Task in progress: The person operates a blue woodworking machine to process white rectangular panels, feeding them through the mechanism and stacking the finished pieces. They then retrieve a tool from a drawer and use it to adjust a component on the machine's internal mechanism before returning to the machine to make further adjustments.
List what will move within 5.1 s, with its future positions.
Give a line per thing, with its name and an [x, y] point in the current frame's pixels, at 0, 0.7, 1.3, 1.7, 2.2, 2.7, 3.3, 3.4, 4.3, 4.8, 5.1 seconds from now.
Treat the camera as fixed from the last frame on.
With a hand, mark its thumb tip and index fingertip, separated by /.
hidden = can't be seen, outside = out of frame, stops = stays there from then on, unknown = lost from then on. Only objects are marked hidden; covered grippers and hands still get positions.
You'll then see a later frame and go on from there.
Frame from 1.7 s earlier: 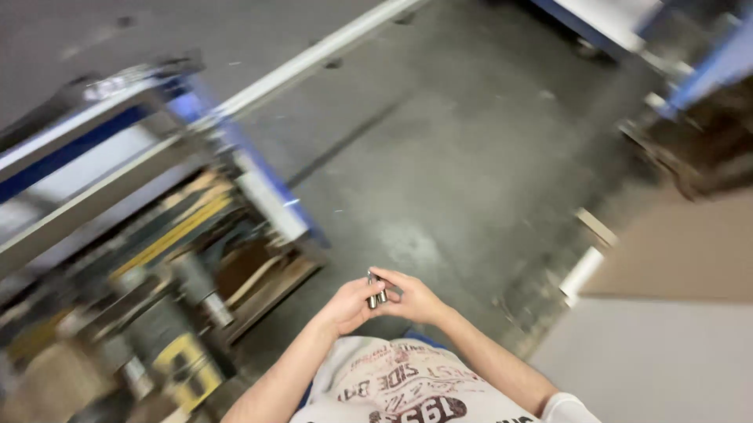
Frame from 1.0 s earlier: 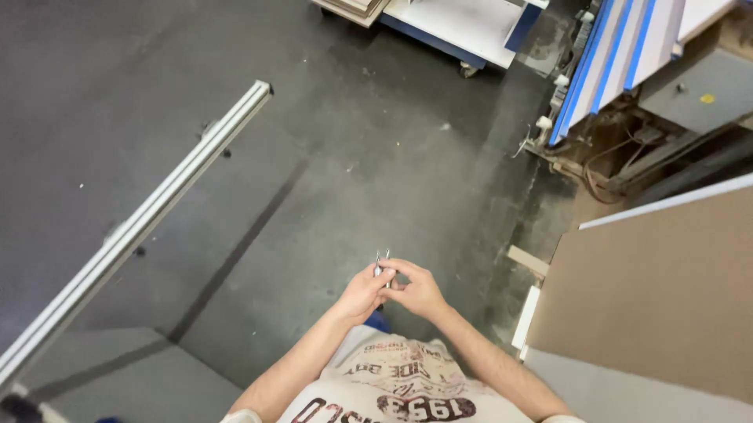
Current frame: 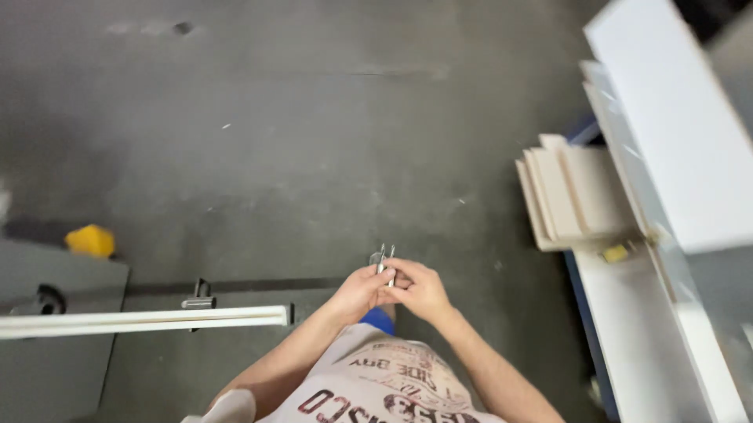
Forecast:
metal drill bit: [391, 267] [284, 67] [48, 10] outside outside outside outside outside outside outside outside
metal drill bit: [380, 264] [277, 71] [41, 16] outside outside outside outside outside outside outside outside
left hand: [398, 272]/[401, 271] [289, 64]/[295, 68] [47, 2]/[57, 11] outside outside outside outside outside outside outside outside
right hand: [383, 287]/[386, 264] [292, 82]/[277, 69] [61, 7]/outside outside outside outside outside outside outside outside outside

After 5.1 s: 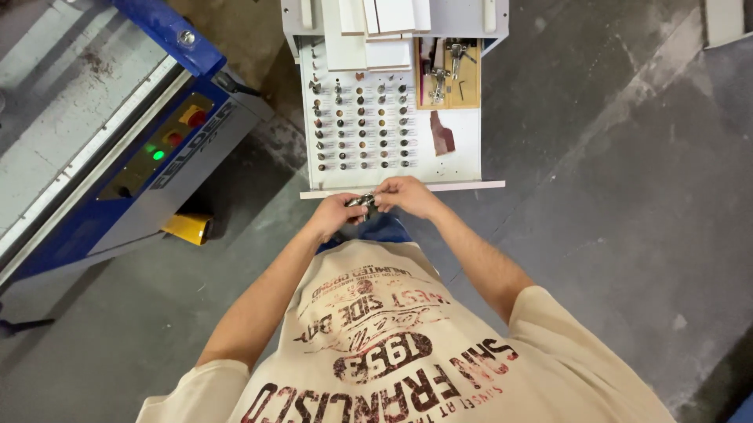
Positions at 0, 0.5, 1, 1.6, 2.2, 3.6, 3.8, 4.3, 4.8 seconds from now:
metal drill bit: [368, 203] [369, 142] [380, 126] hidden hidden hidden hidden hidden hidden
metal drill bit: [356, 201] [327, 195] [327, 200] [361, 183] [387, 109] [372, 187] [373, 188] [393, 139] [385, 147]
left hand: [367, 208]/[365, 200] [338, 196]/[337, 193] [338, 201]/[338, 197] [369, 201]/[356, 188] [338, 206]/[333, 202] [372, 178]/[388, 174] [374, 179]/[389, 175] [350, 191]/[336, 175] [334, 208]/[322, 196]
right hand: [378, 199]/[374, 193] [370, 139]/[373, 139] [359, 147]/[364, 143] [373, 173]/[372, 172] [391, 104]/[394, 106] [383, 163]/[382, 154] [383, 165]/[382, 155] [396, 141]/[398, 138] [388, 147]/[389, 149]

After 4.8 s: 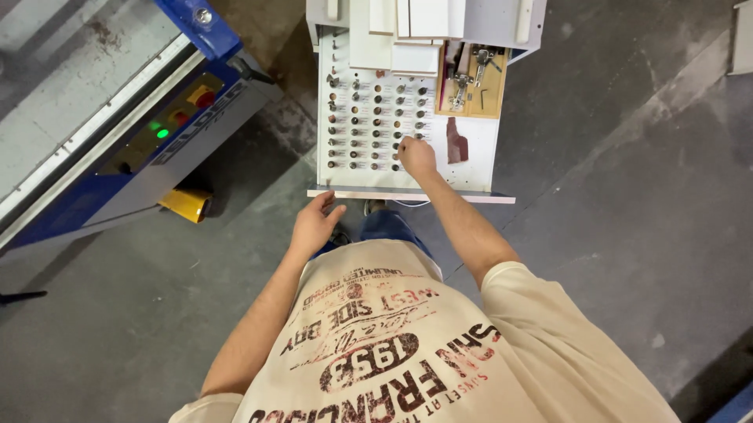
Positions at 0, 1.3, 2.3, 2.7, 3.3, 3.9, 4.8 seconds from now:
silver drill bit: hidden hidden [367, 215] [377, 208] [363, 169] [378, 213] [286, 217]
dark drill bit: hidden hidden hidden [413, 155] [407, 159] [389, 213] [296, 213]
blue-fronted drawer of drill bits: [409, 126] [409, 126] [409, 126] [409, 126] [409, 126] [411, 132] [415, 79]
left hand: [344, 209]/[333, 194] [365, 266]/[357, 250] [377, 230]/[371, 206] [380, 206]/[392, 203] [371, 175]/[377, 169] [386, 214]/[399, 207] [309, 218]/[305, 221]
right hand: [402, 147]/[403, 148] [424, 174]/[426, 174] [383, 199]/[380, 196] [411, 151]/[418, 141] [412, 157]/[411, 145] [400, 214]/[401, 208] [401, 154]/[411, 122]

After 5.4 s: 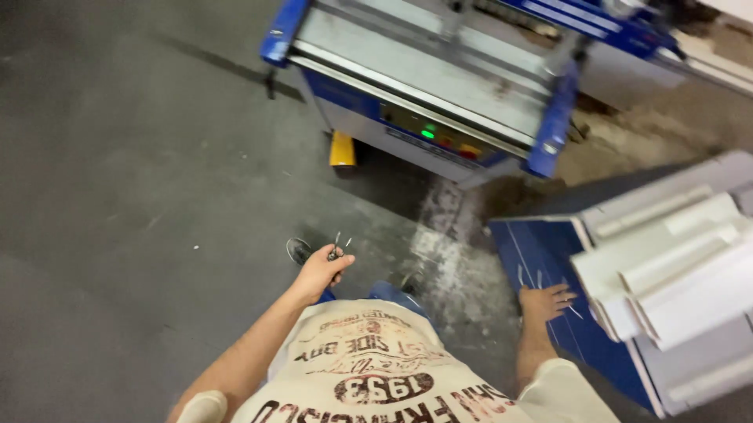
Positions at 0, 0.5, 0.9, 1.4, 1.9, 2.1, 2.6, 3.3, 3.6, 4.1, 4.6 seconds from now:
silver drill bit: [333, 249] [182, 184] [40, 70] outside outside outside outside outside outside outside outside
dark drill bit: [344, 250] [186, 179] [56, 47] outside outside outside outside outside outside outside outside
blue-fronted drawer of drill bits: [588, 308] [433, 207] hidden hidden hidden hidden hidden hidden hidden hidden hidden
left hand: [353, 257]/[344, 256] [190, 190]/[193, 176] [55, 75]/[59, 62] outside outside outside outside outside outside outside outside
right hand: [521, 290]/[551, 290] [189, 182]/[191, 183] [53, 52]/[59, 55] outside outside outside outside outside outside outside outside

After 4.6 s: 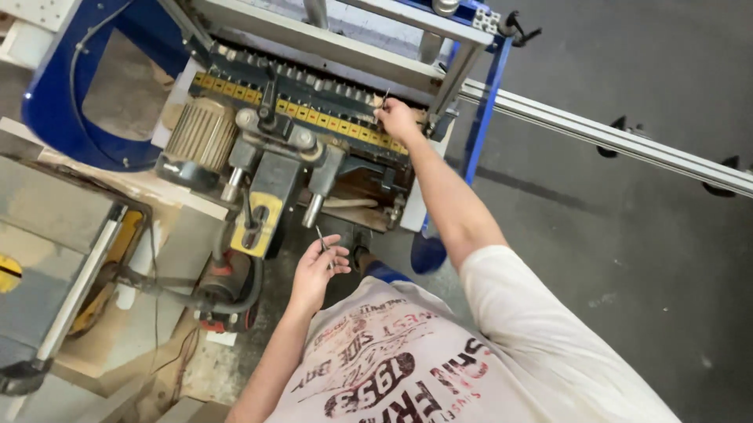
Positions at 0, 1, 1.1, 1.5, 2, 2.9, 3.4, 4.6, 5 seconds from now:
silver drill bit: [325, 248] [308, 187] [308, 188] [331, 160] [411, 134] [405, 144] [406, 144] hidden hidden
dark drill bit: [384, 108] [370, 123] [370, 126] [365, 126] [365, 126] [365, 126] [365, 126] hidden hidden
left hand: [333, 251]/[338, 239] [314, 193]/[323, 184] [313, 193]/[323, 184] [337, 167]/[329, 151] [376, 159]/[354, 138] [356, 189]/[345, 172] [350, 186]/[339, 170] [529, 298]/[545, 277] [681, 412]/[673, 411]
right hand: [376, 114]/[382, 112] [366, 121]/[369, 126] [360, 124]/[369, 129] [343, 142]/[343, 153] [409, 129]/[415, 126] [406, 134]/[405, 137] [409, 133]/[409, 140] [533, 351]/[528, 301] [612, 376]/[607, 367]

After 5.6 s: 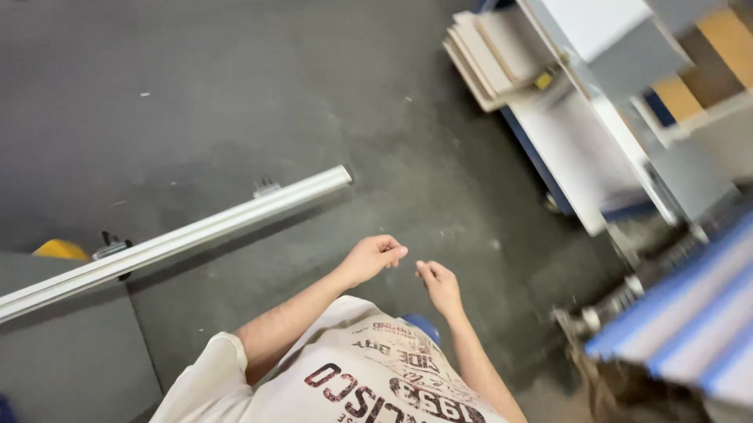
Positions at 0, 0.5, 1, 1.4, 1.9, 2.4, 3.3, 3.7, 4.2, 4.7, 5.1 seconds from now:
left hand: [404, 252]/[403, 256] [374, 115]/[377, 120] [298, 54]/[302, 58] [206, 41]/[212, 45] [65, 64]/[73, 65] outside outside outside outside outside outside
right hand: [418, 264]/[417, 276] [410, 118]/[412, 125] [301, 45]/[305, 50] [206, 35]/[214, 39] outside outside outside outside outside outside outside

